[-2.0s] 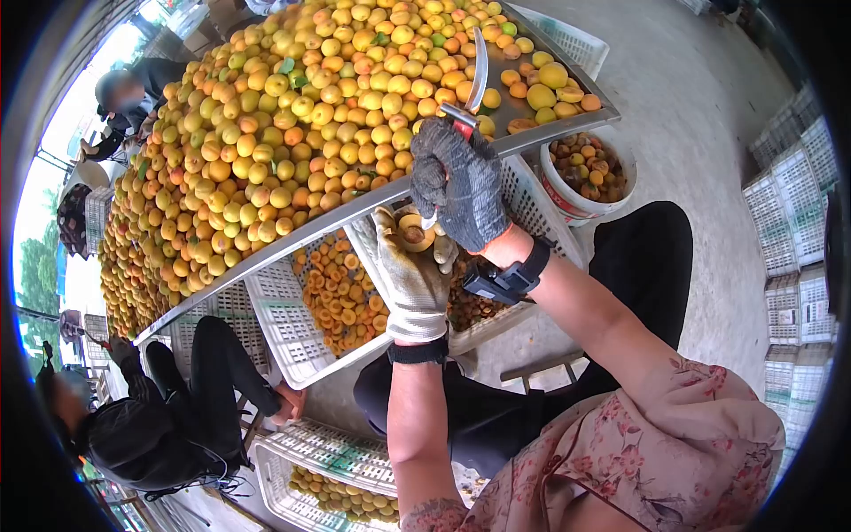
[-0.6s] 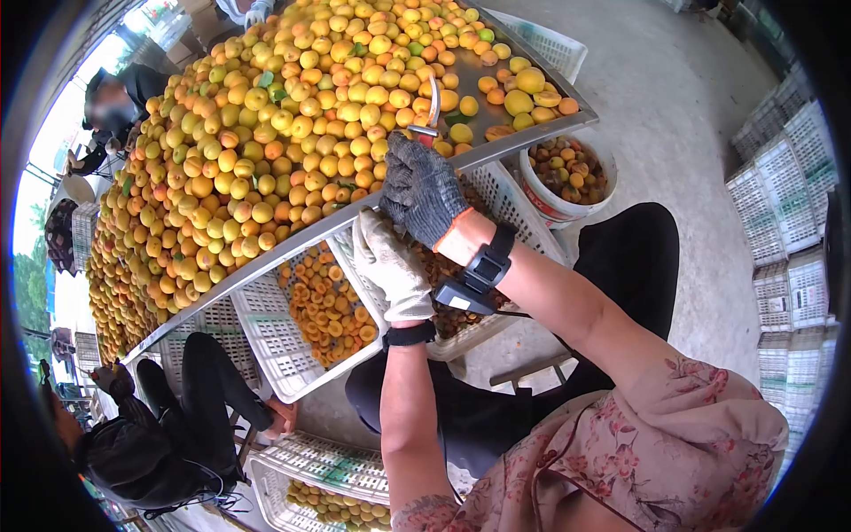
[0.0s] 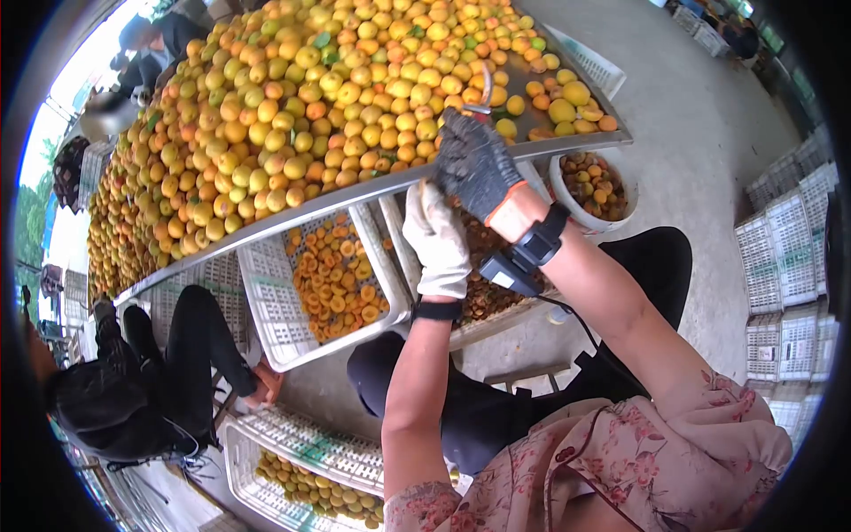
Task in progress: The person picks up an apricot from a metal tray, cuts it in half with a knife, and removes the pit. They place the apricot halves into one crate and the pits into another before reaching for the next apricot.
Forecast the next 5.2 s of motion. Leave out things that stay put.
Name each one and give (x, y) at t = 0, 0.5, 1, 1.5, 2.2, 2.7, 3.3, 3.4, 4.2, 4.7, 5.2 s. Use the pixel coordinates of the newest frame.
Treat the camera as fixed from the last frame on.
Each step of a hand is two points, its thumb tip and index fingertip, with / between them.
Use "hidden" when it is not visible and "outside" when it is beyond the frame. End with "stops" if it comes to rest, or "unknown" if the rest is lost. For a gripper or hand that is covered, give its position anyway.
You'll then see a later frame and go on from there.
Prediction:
curved knife with red handle: (479, 110) (523, 99) (483, 83) (485, 145) (538, 283) (562, 286) (544, 259) (545, 259) (541, 264) (543, 253) (544, 243)
apricot: hidden hidden hidden (455, 168) (507, 260) (551, 263) (511, 235) (527, 237) (525, 243) (471, 254) (500, 258)
left hand: (432, 189)/(427, 173) (383, 212)/(362, 207) (413, 195)/(398, 183) (444, 179)/(442, 153) (496, 273)/(496, 238) (543, 274)/(533, 245) (495, 249)/(517, 243) (514, 248)/(527, 236) (520, 259)/(515, 243) (497, 249)/(471, 252) (558, 280)/(526, 253)
right hand: (457, 115)/(446, 122) (497, 112)/(503, 111) (491, 96)/(489, 83) (471, 182)/(469, 157) (559, 296)/(553, 280) (575, 288)/(561, 298) (558, 268)/(544, 272) (558, 268)/(544, 274) (547, 276)/(533, 273) (545, 296)/(536, 277) (550, 241)/(537, 232)

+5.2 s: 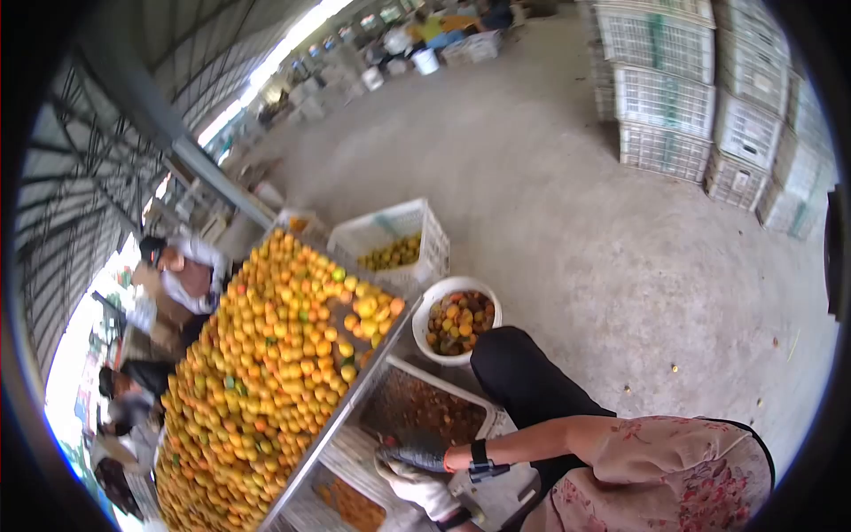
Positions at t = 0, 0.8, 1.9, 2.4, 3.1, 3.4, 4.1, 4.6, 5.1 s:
curved knife with red handle: (387, 440) (376, 429) (384, 398) (384, 394) (377, 399) (382, 454) (405, 418) (404, 402) (374, 397)
apricot: (374, 462) (397, 450) (409, 464) (411, 460) (385, 457) (381, 460) hidden hidden hidden
left hand: (393, 462)/(378, 454) (332, 514)/(341, 487) (387, 469)/(405, 456) (388, 458)/(398, 451) (369, 463)/(377, 445) (368, 461)/(374, 444) (313, 388)/(308, 388) (331, 361)/(319, 355) (368, 423)/(338, 401)
right hand: (381, 441)/(384, 434) (385, 436)/(385, 445) (378, 411)/(379, 420) (376, 410)/(380, 416) (375, 416)/(378, 416) (386, 460)/(383, 452) (410, 434)/(415, 424) (402, 417)/(408, 411) (376, 415)/(371, 401)

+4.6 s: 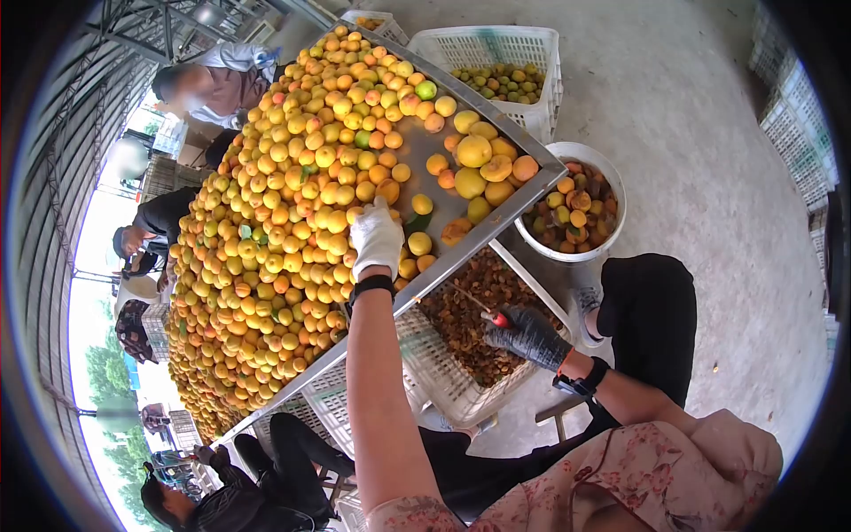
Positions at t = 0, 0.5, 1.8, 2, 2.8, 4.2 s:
curved knife with red handle: (492, 315) (476, 340) (458, 422) (461, 414) (457, 393) (471, 382)
apricot: hidden (442, 358) (416, 413) (419, 413) (430, 391) (466, 415)
left hand: (395, 219)/(378, 207) (455, 377)/(418, 344) (421, 425)/(406, 400) (423, 427)/(409, 402) (423, 399)/(440, 380) (446, 431)/(447, 405)
right hand: (486, 340)/(492, 329) (473, 371)/(467, 340) (475, 434)/(472, 417) (476, 428)/(475, 411) (465, 405)/(469, 393) (478, 404)/(469, 392)

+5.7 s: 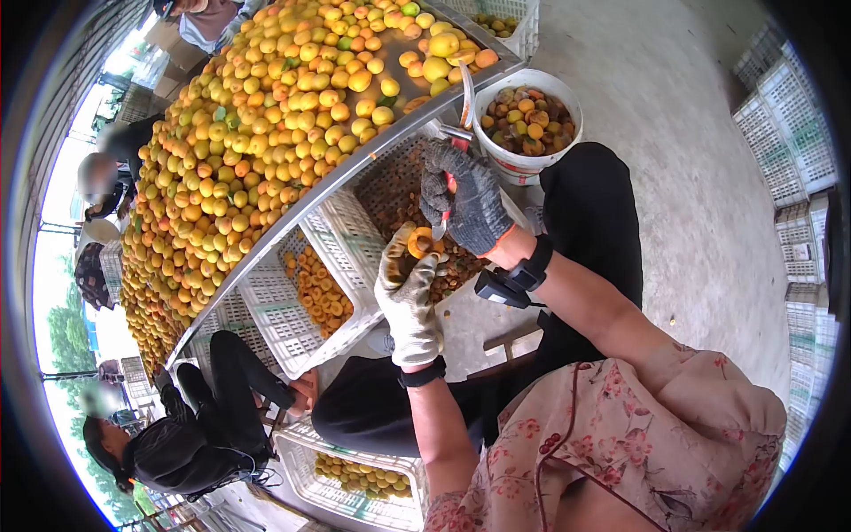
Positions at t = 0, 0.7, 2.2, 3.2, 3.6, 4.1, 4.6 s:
curved knife with red handle: (460, 137) (440, 141) (326, 120) (430, 229) (443, 224) (442, 173) (408, 216)
apricot: hidden hidden (313, 151) (385, 222) (399, 212) (394, 218) (375, 243)
left hand: (430, 256)/(411, 231) (403, 235)/(402, 227) (296, 211)/(299, 192) (364, 252)/(370, 211) (381, 238)/(381, 200) (370, 232)/(374, 200) (356, 269)/(364, 229)
right hand: (436, 153)/(430, 161) (413, 153)/(420, 167) (318, 161)/(304, 117) (446, 238)/(440, 226) (460, 218)/(455, 224) (450, 181)/(445, 185) (427, 216)/(417, 228)

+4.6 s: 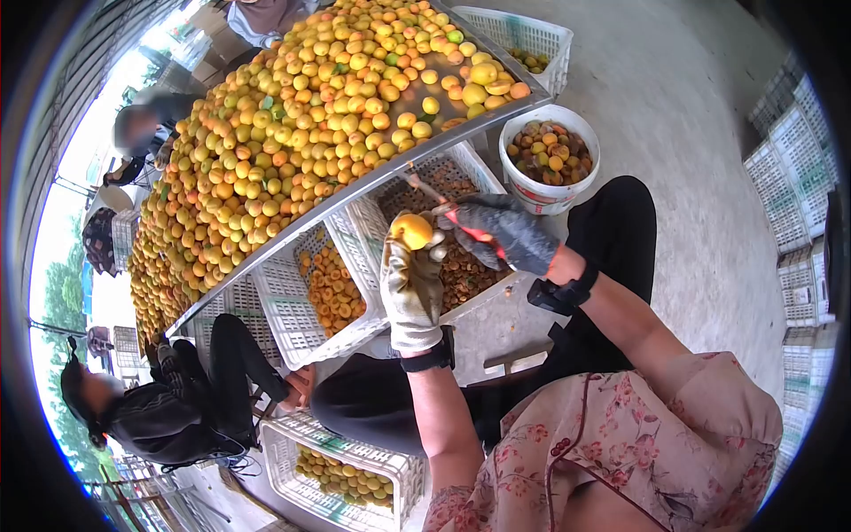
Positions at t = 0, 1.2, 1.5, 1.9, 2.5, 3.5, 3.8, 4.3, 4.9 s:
curved knife with red handle: (445, 210) (425, 271) (430, 262) (412, 254) (428, 259) (433, 271) (435, 211) (426, 231) (443, 181)
apricot: (411, 231) (390, 254) (403, 249) (386, 240) (396, 242) (370, 244) (441, 246) (441, 235) (441, 221)
left hand: (393, 250)/(402, 219) (366, 271)/(384, 241) (384, 263)/(400, 238) (361, 253)/(389, 223) (369, 260)/(395, 241) (345, 251)/(379, 229) (423, 245)/(423, 239) (411, 257)/(419, 246) (374, 262)/(410, 250)
right hand: (462, 211)/(450, 222) (434, 283)/(439, 273) (439, 274)/(437, 261) (416, 264)/(420, 257) (436, 269)/(441, 258) (448, 275)/(453, 268) (433, 225)/(432, 232) (423, 248)/(441, 244) (447, 186)/(436, 208)

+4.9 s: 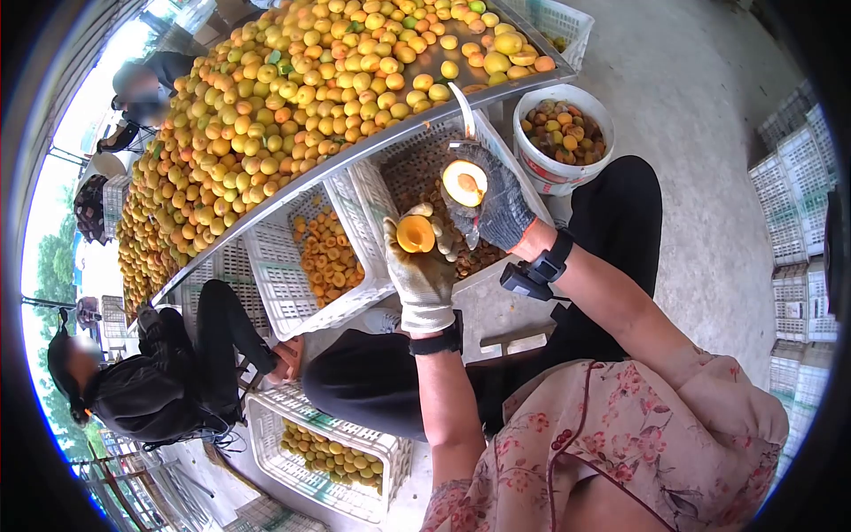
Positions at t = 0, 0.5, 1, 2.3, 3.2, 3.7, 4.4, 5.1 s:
curved knife with red handle: (469, 141) (451, 152) (439, 164) (493, 130) (440, 148) (446, 157) (351, 48) (366, 42)
apricot: (464, 184) (450, 195) (435, 211) (447, 229) (414, 201) hidden hidden hidden
left hand: (385, 223)/(427, 213) (300, 261)/(322, 233) (423, 213)/(425, 201) (410, 210)/(433, 210) (381, 189)/(414, 180) (324, 201)/(326, 208) (339, 170)/(334, 167) (331, 154)/(330, 151)
right hand: (474, 146)/(459, 169) (450, 163)/(442, 184) (434, 182)/(429, 181) (471, 140)/(472, 156) (425, 178)/(428, 170) (443, 169)/(445, 160) (354, 52)/(356, 45) (373, 47)/(366, 37)

